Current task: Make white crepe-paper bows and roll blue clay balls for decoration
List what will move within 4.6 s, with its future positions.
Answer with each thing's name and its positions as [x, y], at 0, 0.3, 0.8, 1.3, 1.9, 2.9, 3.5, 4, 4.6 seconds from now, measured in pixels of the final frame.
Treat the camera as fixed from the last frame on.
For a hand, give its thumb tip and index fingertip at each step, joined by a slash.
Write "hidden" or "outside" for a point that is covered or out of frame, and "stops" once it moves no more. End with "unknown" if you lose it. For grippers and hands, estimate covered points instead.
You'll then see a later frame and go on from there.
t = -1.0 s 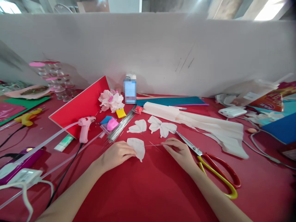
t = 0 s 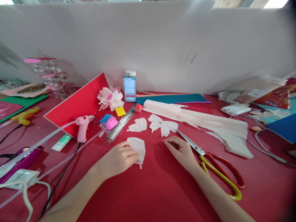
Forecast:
white crepe-paper wing cutout: [138, 150] [139, 155] [139, 155] [138, 155] [140, 156] stops
thin metal wire: [158, 142] [156, 155] [144, 148] [142, 150] [142, 150] [145, 149] [144, 147] hidden hidden
left hand: [135, 157]/[137, 162] [135, 152]/[137, 151] [138, 143]/[138, 146] [138, 144]/[139, 146] [138, 146]/[141, 147] [139, 154]/[145, 148] stops
right hand: [166, 142]/[164, 143] [166, 148]/[164, 151] [150, 146]/[147, 146] [148, 149]/[147, 150] [149, 148]/[145, 149] [149, 149]/[146, 149] [149, 145]/[145, 147] [150, 151]/[144, 148] [150, 153]/[145, 150]

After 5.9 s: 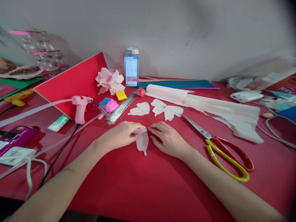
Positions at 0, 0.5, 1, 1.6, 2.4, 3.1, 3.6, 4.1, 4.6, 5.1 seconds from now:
white crepe-paper wing cutout: [142, 140] [142, 139] [142, 139] [141, 137] [140, 137] [140, 135] [140, 136] [138, 132] stops
left hand: [140, 135]/[146, 131] [139, 134]/[145, 132] [139, 134]/[146, 130] [138, 134]/[141, 130] [140, 132]/[139, 112] [138, 127]/[136, 114] [137, 119]/[136, 112] [127, 139]/[129, 135] [133, 143]/[134, 134] [132, 143]/[133, 133]
right hand: [154, 137]/[147, 131] [155, 137]/[147, 132] [155, 137]/[148, 129] [149, 135]/[145, 130] [144, 127]/[144, 128] [151, 135]/[144, 132] [144, 127]/[143, 129] [144, 126]/[144, 129] stops

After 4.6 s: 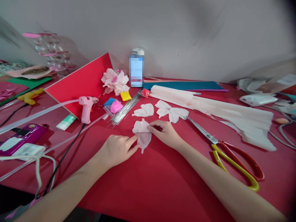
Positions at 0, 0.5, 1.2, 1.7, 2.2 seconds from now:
left hand: [137, 144]/[137, 135] [136, 144]/[136, 134] [136, 144]/[137, 135] [133, 141]/[133, 136] [92, 113]/[82, 112]

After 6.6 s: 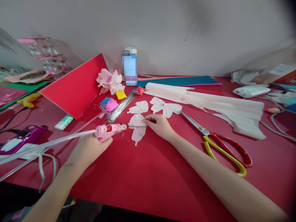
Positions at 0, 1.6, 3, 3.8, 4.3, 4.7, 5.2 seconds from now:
pink hot glue gun: [109, 131] hidden [123, 132] [119, 132] [116, 131] [123, 131] [132, 132]

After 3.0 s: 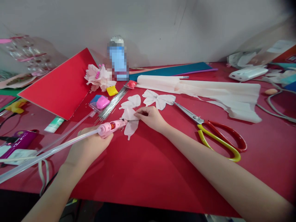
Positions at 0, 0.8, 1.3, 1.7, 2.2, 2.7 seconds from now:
pink hot glue gun: [110, 128] [107, 129] [105, 128] [111, 128] [120, 128] [122, 127]
left hand: [106, 132]/[102, 142] [95, 136]/[98, 144] [92, 135]/[98, 142] unknown

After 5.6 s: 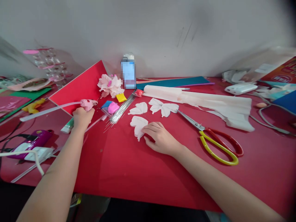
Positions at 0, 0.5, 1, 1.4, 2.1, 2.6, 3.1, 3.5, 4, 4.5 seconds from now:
left hand: [94, 109]/[91, 115] [107, 119]/[101, 115] [134, 119]/[135, 120] [133, 119]/[134, 120] stops
right hand: [147, 137]/[140, 135] [144, 139]/[138, 126] [141, 142]/[136, 129] [143, 144]/[137, 135] [146, 143]/[139, 140] [138, 144]/[132, 128] [136, 136]/[131, 123] [133, 138]/[129, 120] [131, 138]/[128, 120] [135, 135]/[133, 117]

